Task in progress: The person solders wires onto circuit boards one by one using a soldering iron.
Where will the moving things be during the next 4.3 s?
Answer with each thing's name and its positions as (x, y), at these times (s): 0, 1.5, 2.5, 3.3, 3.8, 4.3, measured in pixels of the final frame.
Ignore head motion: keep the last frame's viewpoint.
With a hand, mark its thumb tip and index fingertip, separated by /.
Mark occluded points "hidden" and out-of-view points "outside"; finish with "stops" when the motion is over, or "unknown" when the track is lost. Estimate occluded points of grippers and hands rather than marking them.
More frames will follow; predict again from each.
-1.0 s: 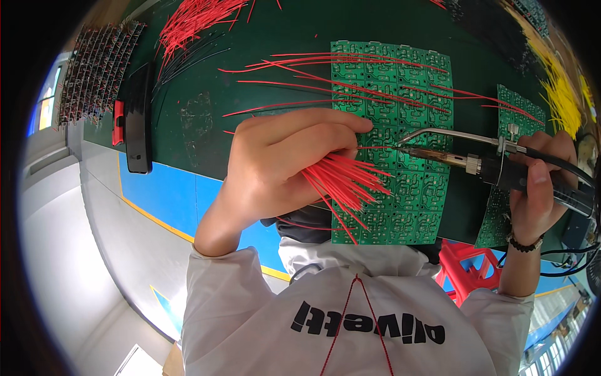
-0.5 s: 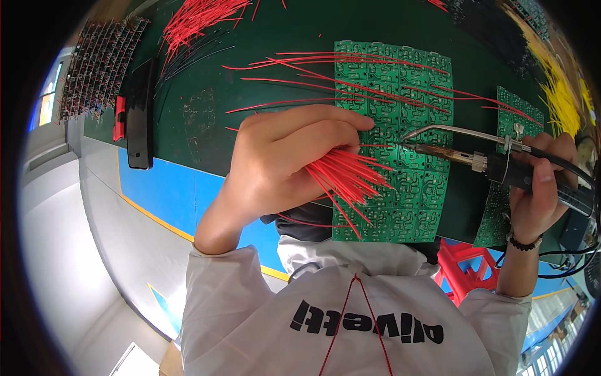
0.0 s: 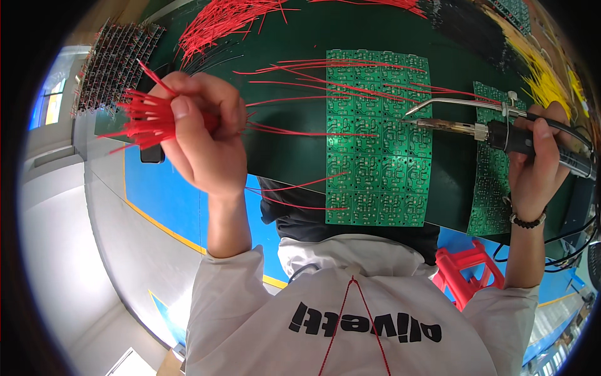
soldering iron with solder feed tube: (507, 137) (498, 153) (499, 157) (500, 159) (496, 160) (503, 164)
bundle of red wires: (160, 119) (357, 171) (356, 169) stops
left hand: (180, 98)/(204, 77) (364, 145)/(369, 132) (363, 145)/(368, 133) (362, 140)/(369, 126) (360, 139)/(370, 128) (366, 143)/(367, 131)
right hand: (532, 119)/(534, 131) (524, 134)/(529, 147) (523, 138)/(529, 148) (525, 142)/(532, 151) (518, 145)/(528, 153) (526, 155)/(535, 159)

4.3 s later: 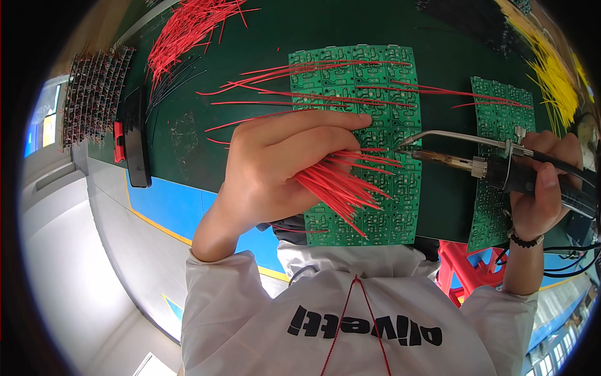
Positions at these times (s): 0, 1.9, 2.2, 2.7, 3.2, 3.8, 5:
soldering iron with solder feed tube: (505, 174) (494, 181) (497, 182) (503, 180) (525, 166) (529, 170) (512, 181)
bundle of red wires: (338, 181) (337, 183) (337, 184) (336, 181) (216, 95) (362, 174) (380, 189)
left hand: (346, 155)/(345, 143) (343, 151)/(346, 142) (344, 152)/(343, 143) (345, 153)/(340, 145) (248, 78)/(250, 68) (370, 153)/(376, 143) (375, 154)/(383, 143)
right hand: (533, 166)/(544, 168) (513, 185)/(536, 177) (514, 184)/(537, 176) (526, 183)/(545, 176) (557, 161)/(561, 170) (552, 165)/(559, 178) (535, 172)/(550, 180)

